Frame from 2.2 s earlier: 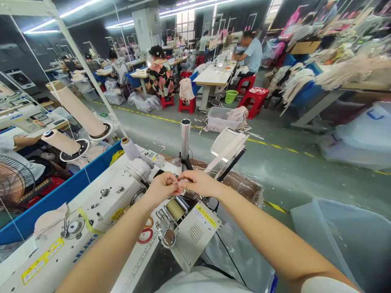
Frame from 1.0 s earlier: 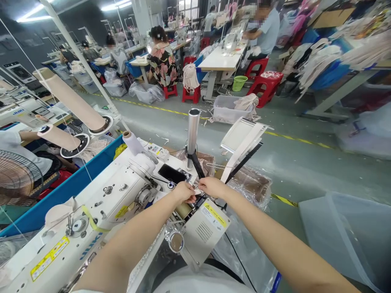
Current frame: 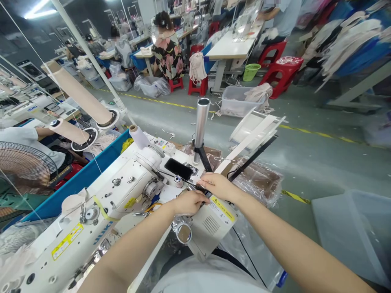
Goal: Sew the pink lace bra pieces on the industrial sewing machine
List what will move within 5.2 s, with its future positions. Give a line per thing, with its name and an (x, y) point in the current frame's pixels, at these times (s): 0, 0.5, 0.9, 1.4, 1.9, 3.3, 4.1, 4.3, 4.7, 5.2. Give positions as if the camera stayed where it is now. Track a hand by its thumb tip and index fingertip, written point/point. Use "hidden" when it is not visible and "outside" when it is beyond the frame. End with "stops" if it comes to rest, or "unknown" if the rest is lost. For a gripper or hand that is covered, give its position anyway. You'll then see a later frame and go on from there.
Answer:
pale pink elastic tape: (205, 186) (188, 185) (184, 186) (183, 189) (183, 191) (164, 204) (184, 212) (185, 210) (182, 215) (175, 219)
left hand: (199, 205)/(211, 207) (183, 185)/(187, 180) (183, 186)/(182, 188) (184, 190)/(182, 190) (181, 196)/(179, 198) (160, 201)/(159, 210) (176, 217)/(176, 216) (176, 217)/(176, 215) (176, 216)/(177, 216) (171, 218)/(171, 222)
right hand: (197, 182)/(203, 189) (191, 187)/(195, 186) (188, 188)/(191, 186) (185, 187)/(188, 184) unknown

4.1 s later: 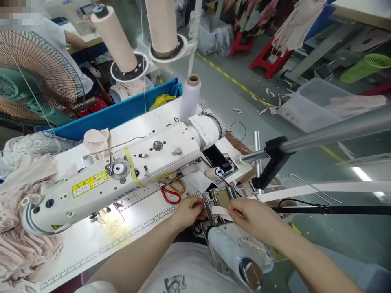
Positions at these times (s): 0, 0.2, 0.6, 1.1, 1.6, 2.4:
pale pink elastic tape: (221, 212) (223, 210) (219, 215) (205, 212) (183, 202) (164, 215)
left hand: (205, 209)/(206, 208) (206, 209)/(207, 208) (209, 210)/(209, 210) (202, 209)/(199, 212) (162, 198)/(161, 201) (109, 225)/(107, 226)
right hand: (233, 209)/(235, 218) (233, 208)/(234, 217) (228, 214)/(231, 224) (215, 210)/(214, 215) (227, 200)/(222, 201) (252, 224)/(243, 217)

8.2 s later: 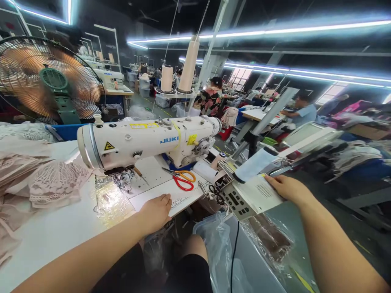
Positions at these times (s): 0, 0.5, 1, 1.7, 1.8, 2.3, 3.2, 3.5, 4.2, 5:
pale pink elastic tape: (178, 199) (177, 199) (172, 202) (138, 196) (129, 197) (111, 191) (113, 188) (165, 194) (175, 190) (177, 203)
wooden-handled awl: (140, 174) (140, 174) (140, 174) (140, 174) (140, 174) (140, 174) (140, 174) (140, 174) (142, 170) (144, 166)
left hand: (169, 218)/(172, 201) (162, 221)/(166, 203) (158, 228)/(160, 207) (135, 207)/(135, 193) (128, 200)/(129, 194) (106, 187)/(106, 191) (102, 187)/(102, 188) (137, 189)/(140, 189) (158, 167)/(155, 172) (148, 174)/(142, 170)
right hand: (265, 177)/(271, 185) (264, 177)/(271, 184) (200, 214)/(195, 216) (142, 199)/(148, 199) (131, 201)/(139, 201) (116, 196)/(119, 198) (118, 191)/(123, 195) (158, 177)/(158, 181) (173, 174)/(173, 177) (176, 179)/(175, 183)

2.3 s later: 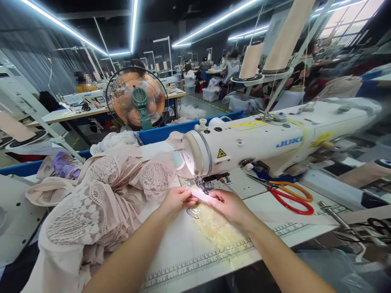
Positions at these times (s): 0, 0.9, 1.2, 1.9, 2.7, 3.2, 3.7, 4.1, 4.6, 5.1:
pale pink elastic tape: (202, 196) (203, 193) (273, 213) (291, 209) (300, 230) (286, 234) (232, 214) (230, 214) (227, 209) (223, 208)
wooden-handled awl: (224, 179) (224, 179) (224, 179) (225, 174) (226, 169) (223, 248) (185, 218) (176, 227) (186, 225) (203, 206)
left hand: (197, 190)/(196, 195) (195, 191)/(192, 191) (232, 199)/(231, 198) (250, 173)/(243, 178) (233, 180)/(224, 174) (223, 259)/(228, 266) (189, 217)/(182, 210) (185, 232)/(186, 231) (185, 235)/(188, 235) (190, 216)/(197, 216)
right hand: (209, 202)/(211, 205) (210, 197)/(215, 202) (259, 187)/(259, 192) (286, 186)/(285, 191) (289, 193)/(288, 199) (283, 196)/(283, 202) (235, 210)/(236, 208) (235, 219)/(237, 220) (237, 212)/(242, 218) (231, 221)/(236, 229)

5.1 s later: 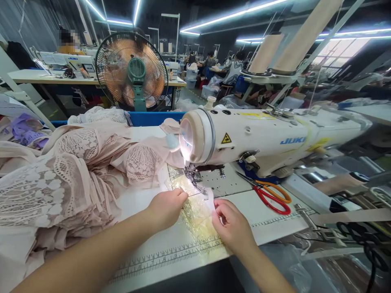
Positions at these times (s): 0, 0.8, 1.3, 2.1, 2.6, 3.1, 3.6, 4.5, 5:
pale pink elastic tape: (210, 199) (211, 208) (211, 206) (210, 203) (213, 213) (214, 214) (213, 216) (214, 218) (210, 210)
left hand: (174, 205)/(181, 205) (173, 209)/(181, 209) (173, 211)/(183, 209) (179, 213)/(189, 204) (173, 211)/(182, 205) (173, 210)/(182, 205) (172, 208)/(182, 205) (175, 207)/(184, 201) (178, 209)/(184, 204)
right hand: (215, 213)/(219, 221) (214, 216)/(218, 227) (215, 215)/(220, 226) (215, 208)/(222, 215) (208, 196)/(207, 201) (208, 195)/(208, 201) (206, 194)/(211, 195) (206, 193)/(210, 193) (205, 197)/(209, 194)

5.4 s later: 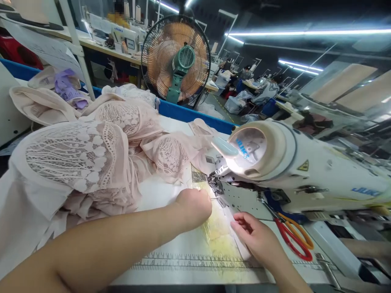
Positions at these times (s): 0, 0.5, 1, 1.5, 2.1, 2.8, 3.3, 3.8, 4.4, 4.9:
pale pink elastic tape: (235, 230) (235, 224) (236, 225) (235, 222) (231, 219) (231, 217) (231, 216) stops
wooden-handled awl: (213, 199) (211, 197) (210, 192) (210, 194) (210, 194) (207, 186) hidden hidden (209, 187) (209, 186)
left hand: (192, 211)/(199, 208) (190, 206)/(198, 204) (190, 199)/(196, 200) (189, 202)/(196, 200) (193, 204)/(199, 202) (195, 195)/(195, 196) unknown
right hand: (232, 220)/(232, 222) (233, 214)/(231, 217) stops

